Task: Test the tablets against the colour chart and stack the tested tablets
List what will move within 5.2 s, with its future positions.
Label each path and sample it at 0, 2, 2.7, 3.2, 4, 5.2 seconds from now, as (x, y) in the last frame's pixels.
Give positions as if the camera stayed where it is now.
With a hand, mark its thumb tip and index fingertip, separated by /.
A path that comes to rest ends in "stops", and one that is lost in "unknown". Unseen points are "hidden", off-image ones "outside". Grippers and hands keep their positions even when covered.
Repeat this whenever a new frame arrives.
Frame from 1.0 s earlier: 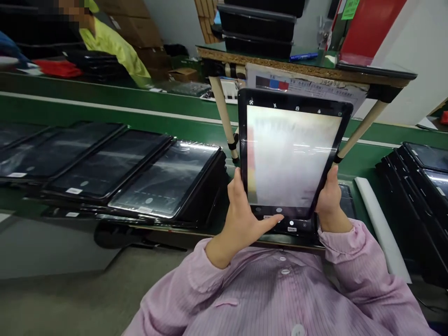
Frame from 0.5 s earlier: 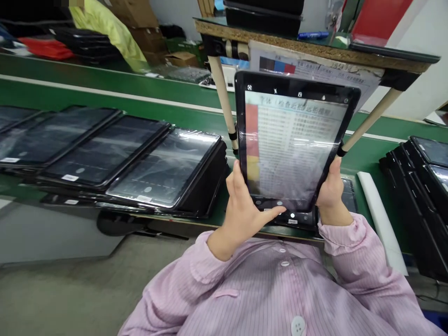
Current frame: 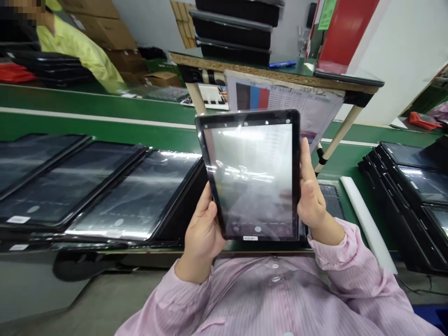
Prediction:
black tablet: (252, 177) (233, 203) stops
black tablet: hidden (278, 184) (269, 164) (260, 170) (276, 208) (278, 233)
black tablet: (330, 201) (330, 201) (330, 201) (330, 201) hidden (314, 203)
left hand: (215, 199)/(210, 180) (233, 217)/(240, 195) (266, 215)/(217, 182) (224, 207)/(217, 186) (260, 206)/(251, 197) (274, 220)/(286, 209)
right hand: (307, 180)/(296, 137) (307, 185)/(308, 158) (307, 162)/(281, 160) (307, 165)/(279, 155) unknown

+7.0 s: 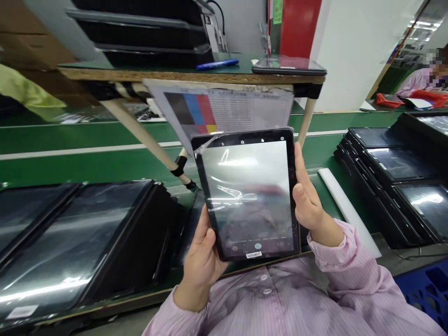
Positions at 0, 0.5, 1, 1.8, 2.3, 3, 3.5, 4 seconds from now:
black tablet: (190, 229) (190, 229) (190, 229) (190, 229) (190, 229) (209, 224) (222, 231) (365, 147)
black tablet: (260, 215) (260, 215) (260, 215) (260, 215) (260, 215) (260, 215) (290, 234) (422, 195)
black tablet: (249, 196) (312, 207) (304, 207) (304, 207) (304, 207) (306, 211) (367, 233) outside
left hand: (210, 227)/(201, 204) (301, 218)/(291, 203) (253, 221)/(259, 212) (205, 231)/(207, 220) (219, 231)/(223, 222) (188, 235)/(183, 243) unknown
right hand: (295, 186)/(289, 143) (334, 177)/(318, 174) (308, 208)/(300, 206) (279, 220)/(273, 215) (311, 211)/(305, 204) (325, 196)/(319, 203) (383, 215)/(368, 215) outside

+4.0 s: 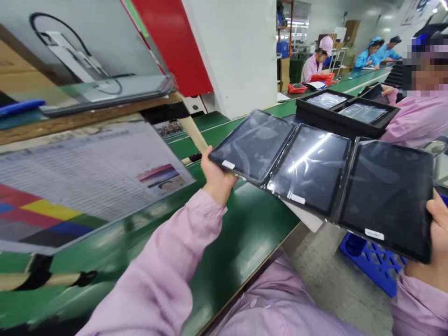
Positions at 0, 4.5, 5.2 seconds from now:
black tablet: (252, 145) (268, 151) (258, 141)
black tablet: (310, 168) (265, 125) (267, 118)
black tablet: (387, 196) (263, 112) (272, 106)
white foam strip: (274, 196) (274, 196) (249, 186)
left hand: (212, 143)/(226, 141) (260, 187)/(247, 184) (255, 191)/(253, 188)

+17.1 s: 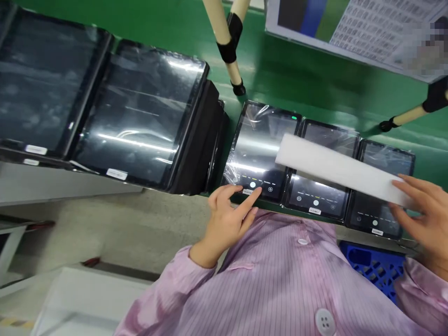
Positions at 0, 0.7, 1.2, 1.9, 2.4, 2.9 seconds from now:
white foam strip: (346, 173) (345, 174) (341, 172) (380, 187) (398, 196) (410, 206)
left hand: (252, 205)/(259, 190) (250, 207)/(251, 185) (264, 212)/(277, 198) (308, 220)/(318, 210) (354, 228)/(376, 230) (342, 223)/(360, 223)
right hand: (391, 200)/(398, 181) (388, 194)/(383, 177) (384, 193)/(379, 174) (414, 210)/(409, 198) (431, 221)/(422, 207) (442, 237)/(436, 220)

